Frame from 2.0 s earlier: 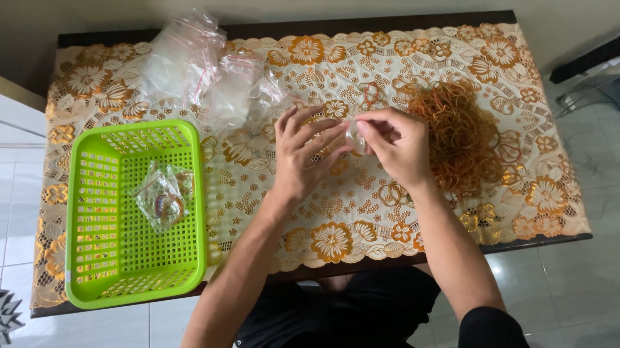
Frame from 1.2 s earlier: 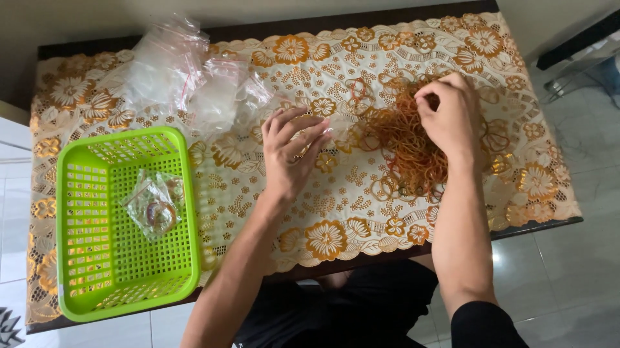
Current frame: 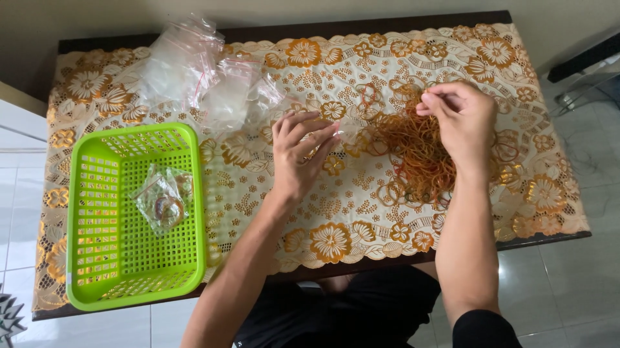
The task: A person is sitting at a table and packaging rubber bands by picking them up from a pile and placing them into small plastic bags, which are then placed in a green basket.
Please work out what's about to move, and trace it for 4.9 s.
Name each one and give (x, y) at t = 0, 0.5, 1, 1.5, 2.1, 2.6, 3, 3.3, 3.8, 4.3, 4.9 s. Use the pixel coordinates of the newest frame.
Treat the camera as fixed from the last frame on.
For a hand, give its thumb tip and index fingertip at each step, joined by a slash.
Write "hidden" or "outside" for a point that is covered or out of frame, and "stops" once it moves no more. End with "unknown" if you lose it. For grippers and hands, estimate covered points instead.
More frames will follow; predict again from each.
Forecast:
small clear zip bag: (347, 132) (344, 138) (337, 138) (340, 140) (339, 145) (338, 144) (336, 144) (340, 146) (338, 143) (335, 142) (333, 141)
orange rubber band: (422, 95) (346, 123) (337, 134) hidden hidden hidden hidden hidden hidden hidden hidden
left hand: (336, 137)/(336, 130) (338, 138)/(336, 128) (336, 139)/(336, 128) (322, 131)/(329, 116) (345, 150)/(340, 132) (337, 139)/(338, 124) (337, 138)/(337, 125) (337, 140)/(335, 134) (341, 139)/(339, 131) (331, 137)/(333, 136) (323, 138)/(325, 134)
right hand: (427, 96)/(427, 92) (353, 123)/(351, 121) (351, 139)/(343, 144) (361, 138)/(358, 126) (358, 142)/(348, 147) (352, 141)/(346, 140) (348, 147)/(347, 144) (349, 142)/(352, 140) (343, 137)/(342, 133) (343, 136)/(341, 137) (343, 135)/(340, 139)

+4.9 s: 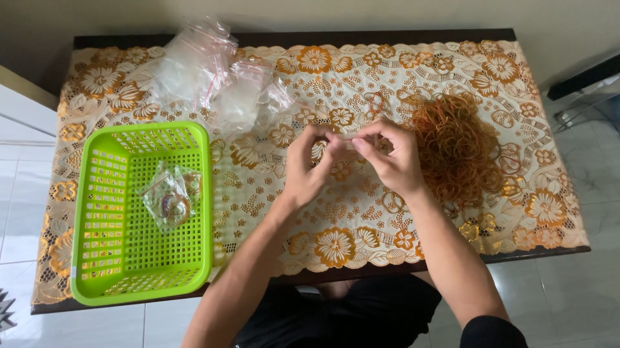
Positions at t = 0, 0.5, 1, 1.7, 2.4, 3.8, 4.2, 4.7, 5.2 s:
small clear zip bag: (346, 145) (347, 146) (335, 147) (336, 148) (339, 151) (164, 201) stops
small clear zip bag: hidden hidden hidden hidden hidden hidden (273, 94) (288, 97) (327, 127)
left hand: (336, 142)/(337, 138) (339, 140)/(341, 142) (328, 141)/(332, 151) (331, 140)/(333, 149) (330, 137)/(335, 143) (282, 117)/(284, 137) (277, 112)/(280, 135) (302, 114)/(303, 116) (329, 132)/(329, 136)
right hand: (355, 140)/(351, 144) (354, 141)/(350, 146) (335, 157)/(334, 159) (334, 151)/(336, 153) (338, 152)/(338, 155) (243, 48)/(242, 47) (257, 71)/(258, 61) (312, 101)/(309, 98) (338, 133)/(336, 128)

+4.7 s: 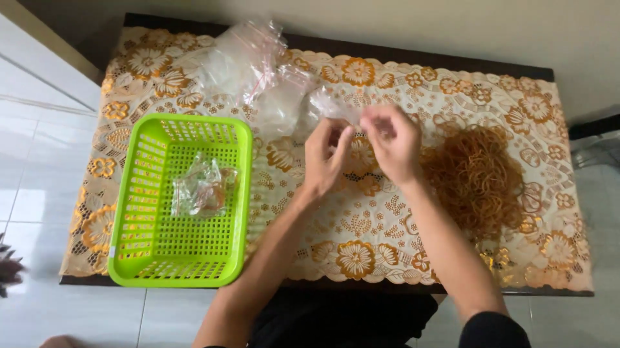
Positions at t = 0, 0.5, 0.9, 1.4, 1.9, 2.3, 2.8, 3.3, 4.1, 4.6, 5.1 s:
small clear zip bag: (341, 111) (370, 143) (370, 140) (375, 140) (385, 149) (390, 152) (392, 146) (382, 137) stops
orange rubber band: hidden hidden hidden hidden hidden hidden hidden (506, 146) (533, 121) (499, 130) (505, 125)
left hand: (351, 129)/(350, 130) (372, 148)/(369, 152) (372, 151)/(367, 155) (368, 153)/(363, 157) (392, 171)/(396, 132) (391, 169)/(397, 136) (381, 157)/(384, 132) (370, 146)/(381, 122) (376, 144)/(381, 121) (376, 145)/(381, 124) (377, 147)/(380, 127)
right hand: (364, 118)/(361, 115) (379, 150)/(379, 146) (387, 148)/(387, 146) (393, 147)/(394, 144) (397, 149)/(398, 145) (397, 150)/(395, 148) (408, 144)/(405, 139) (506, 148)/(509, 150) (529, 131)/(538, 116) (503, 130)/(504, 126) (512, 126)/(506, 123)

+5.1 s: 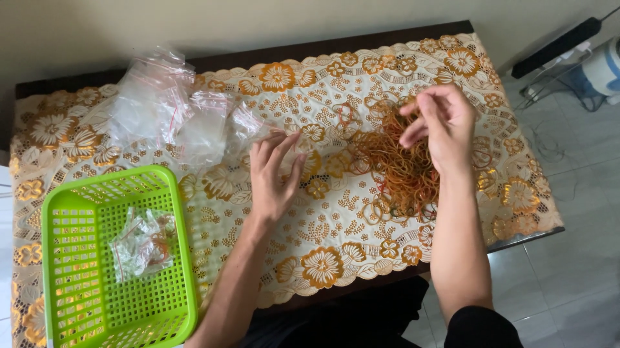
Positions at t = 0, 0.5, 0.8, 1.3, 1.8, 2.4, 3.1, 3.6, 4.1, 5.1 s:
small clear zip bag: (303, 144) (317, 148) (318, 151) (317, 160) (315, 160) (312, 160) (313, 155) (305, 150) (306, 161) (308, 162)
orange rubber band: (413, 101) (339, 132) (322, 148) hidden hidden hidden hidden hidden hidden hidden
left hand: (302, 156)/(297, 135) (310, 159)/(304, 139) (314, 163)/(308, 142) (319, 167)/(316, 149) (317, 168)/(314, 149) (311, 165)/(307, 148) (315, 169)/(314, 144) (303, 157)/(292, 131) (304, 153)/(303, 146) (302, 157)/(305, 150)
right hand: (419, 100)/(414, 98) (346, 139)/(343, 132) (330, 151)/(323, 145) (324, 159)/(321, 155) (326, 161)/(313, 158) (321, 166)/(313, 165) (316, 164)/(314, 159) (326, 154)/(322, 145) (324, 160)/(319, 152) (323, 160)/(319, 159)

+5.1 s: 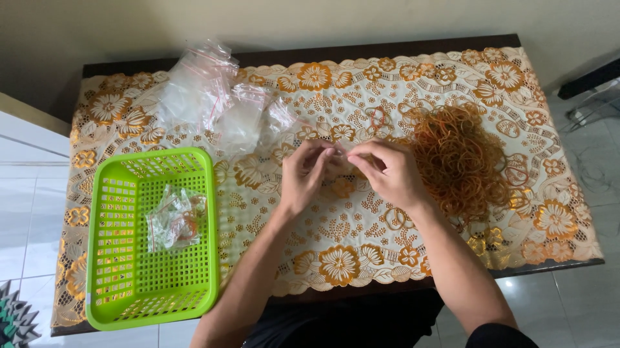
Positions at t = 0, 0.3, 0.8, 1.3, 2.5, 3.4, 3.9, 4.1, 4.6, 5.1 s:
small clear zip bag: (338, 159) (340, 155) (342, 155) (341, 145) (340, 142) (343, 142) (342, 144) (341, 145) (342, 145) (347, 144)
orange rubber band: hidden hidden hidden hidden (443, 105) (440, 111) (435, 112) (431, 108) (439, 110) (390, 138)
left hand: (333, 153)/(336, 147) (332, 154)/(335, 147) (348, 165)/(338, 139) (340, 155)/(332, 133) (335, 151)/(330, 130) (335, 152)/(331, 133) stops
right hand: (353, 159)/(349, 157) (351, 160)/(346, 157) (355, 157)/(347, 149) (379, 141)/(373, 130) (456, 108)/(453, 107) (446, 111)/(441, 108) (444, 113)/(440, 107) (447, 110)/(448, 104) (441, 111)/(442, 107) (397, 132)/(397, 127)

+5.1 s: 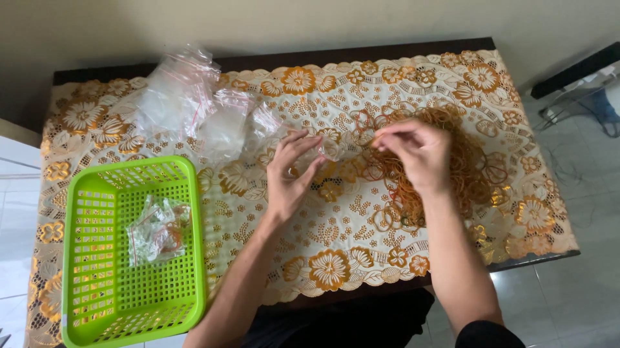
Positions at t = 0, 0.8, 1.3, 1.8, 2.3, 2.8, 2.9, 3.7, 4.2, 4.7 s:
small clear zip bag: (332, 148) (325, 157) (332, 151) (330, 159) (327, 159) (326, 159) (327, 158) (330, 158) stops
left hand: (323, 159)/(319, 141) (327, 165)/(326, 148) (336, 173)/(329, 142) (327, 159)/(328, 145) (323, 152)/(325, 145) (325, 154)/(327, 148) (324, 154)/(327, 147) (325, 156)/(328, 150) stops
right hand: (380, 135)/(381, 130) (332, 167)/(324, 162) (341, 162)/(338, 154) (341, 158)/(340, 149) (339, 162)/(343, 151) (341, 158)/(335, 155) (340, 157)/(337, 151) (345, 161)/(340, 162) (338, 176)/(343, 177) (342, 167)/(342, 164)

